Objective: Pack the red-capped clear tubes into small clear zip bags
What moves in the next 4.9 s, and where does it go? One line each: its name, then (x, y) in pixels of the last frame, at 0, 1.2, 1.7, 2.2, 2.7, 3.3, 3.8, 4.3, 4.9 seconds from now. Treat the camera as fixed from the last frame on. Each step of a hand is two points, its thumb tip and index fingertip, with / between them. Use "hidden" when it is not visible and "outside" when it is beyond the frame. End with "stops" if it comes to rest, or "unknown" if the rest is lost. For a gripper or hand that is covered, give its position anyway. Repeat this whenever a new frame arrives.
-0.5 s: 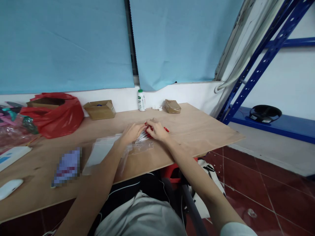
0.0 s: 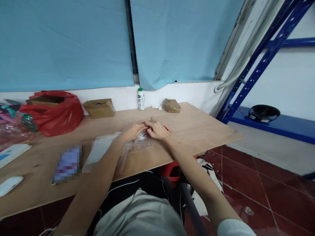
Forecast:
bunch of red-capped clear tubes: (143, 134) (147, 128) (147, 129) (146, 130) (146, 132) (145, 132) (143, 134) (142, 135) (144, 133)
left hand: (146, 128)/(147, 130) (150, 135)/(150, 136) (148, 132)/(148, 133) (146, 132)/(146, 132) (147, 127)/(146, 128) (144, 124)/(143, 130) (144, 125)/(143, 131) (144, 129)/(142, 134) (144, 127)/(146, 127)
right hand: (149, 129)/(147, 130) (159, 123)/(159, 122) (155, 126)/(157, 124) (153, 132)/(153, 130) (152, 126)/(150, 124) (146, 126)/(145, 124) (145, 127)/(145, 128) (145, 131)/(143, 130) (146, 128)/(145, 125)

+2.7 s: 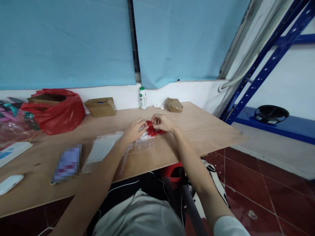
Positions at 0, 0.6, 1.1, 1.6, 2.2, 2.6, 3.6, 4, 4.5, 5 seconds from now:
left hand: (148, 127)/(147, 128) (145, 124)/(145, 129) (146, 125)/(145, 131) (145, 129)/(143, 134) (145, 127)/(147, 127) (145, 126)/(148, 127) (145, 126)/(145, 126) (145, 126)/(146, 128) (145, 127)/(145, 131) (143, 123)/(144, 126)
right hand: (154, 126)/(152, 124) (148, 126)/(147, 124) (147, 127)/(146, 128) (147, 131)/(144, 130) (147, 127)/(146, 125) (147, 128)/(147, 128) (146, 127)/(146, 126) (147, 128)/(145, 128) (146, 128)/(146, 129) (148, 119)/(150, 122)

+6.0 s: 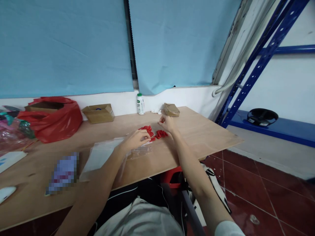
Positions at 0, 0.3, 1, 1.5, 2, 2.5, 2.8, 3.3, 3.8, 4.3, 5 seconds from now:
bunch of red-capped clear tubes: (147, 134) (147, 134) (145, 136) (145, 136) (144, 136) (144, 139) (142, 140) (144, 137) (144, 138) (143, 139) (145, 136)
left hand: (151, 139)/(150, 140) (151, 144)/(149, 143) (143, 133)/(143, 132) (143, 133)/(142, 133) (143, 130)/(144, 134) (144, 131)/(144, 135) (144, 133)/(144, 137) (144, 132)/(146, 132) (144, 131)/(146, 133) (144, 132)/(145, 135) (145, 126)/(145, 130)
right hand: (158, 123)/(160, 122) (159, 128)/(161, 129) (151, 128)/(153, 127) (147, 130)/(147, 129) (145, 132)/(145, 130) (145, 132)/(145, 134) (145, 134)/(143, 135) (146, 132)/(144, 129) (146, 132)/(146, 132) (146, 133)/(145, 132) (149, 122)/(149, 122)

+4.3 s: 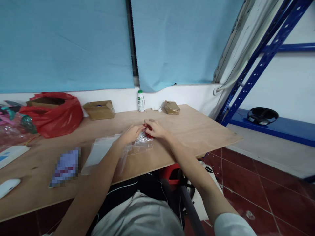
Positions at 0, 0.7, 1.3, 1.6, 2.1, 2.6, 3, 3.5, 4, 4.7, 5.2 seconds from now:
left hand: (144, 128)/(145, 131) (145, 122)/(145, 126) (150, 132)/(150, 134) (150, 139)/(149, 138) (151, 140)/(149, 141) (148, 137)/(146, 137) (147, 136)/(146, 136) (147, 132)/(147, 132) (143, 127)/(145, 125) (145, 126)/(146, 130) (146, 127)/(145, 132)
right hand: (147, 129)/(146, 129) (149, 118)/(150, 119) (162, 122)/(163, 122) (165, 126)/(167, 128) (166, 127)/(167, 127) (164, 120)/(164, 121) (165, 126)/(163, 124) (168, 127)/(167, 128) (157, 120)/(155, 120) (147, 127)/(145, 126) (149, 128)/(148, 130)

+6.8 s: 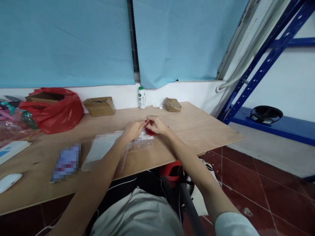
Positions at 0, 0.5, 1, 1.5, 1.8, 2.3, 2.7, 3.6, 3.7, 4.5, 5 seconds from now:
left hand: (145, 124)/(147, 127) (145, 124)/(146, 124) (145, 124)/(147, 126) (145, 125)/(146, 126) (145, 125)/(147, 125) (146, 124)/(146, 125) (147, 125)/(147, 127) (149, 132)/(149, 134) (149, 135)/(148, 136) (148, 133)/(146, 135) (147, 132)/(147, 133)
right hand: (148, 126)/(149, 125) (148, 125)/(147, 123) (148, 125)/(148, 122) (149, 125)/(149, 126) (154, 122)/(149, 123) (148, 125)/(148, 123) (151, 124)/(149, 125) (165, 118)/(166, 118) (166, 121)/(168, 121) (156, 129)/(157, 129) (156, 133)/(154, 131)

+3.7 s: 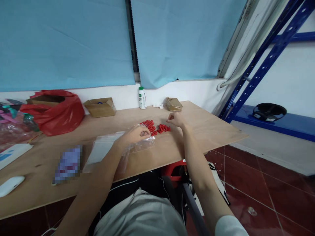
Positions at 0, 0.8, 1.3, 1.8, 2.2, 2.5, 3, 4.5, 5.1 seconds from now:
left hand: (151, 136)/(150, 136) (149, 133)/(148, 135) (148, 132)/(148, 133) (146, 126)/(147, 128) (147, 125)/(148, 129) (148, 125)/(147, 130) (147, 125)/(148, 128) (146, 125)/(147, 128) (146, 124)/(147, 125)
right hand: (167, 121)/(169, 121) (157, 129)/(158, 129) (157, 133)/(156, 131) (152, 127)/(150, 123) (149, 127)/(150, 126) (149, 127)/(149, 126) (150, 127)/(148, 123) (151, 123)/(150, 122) (165, 114)/(166, 115)

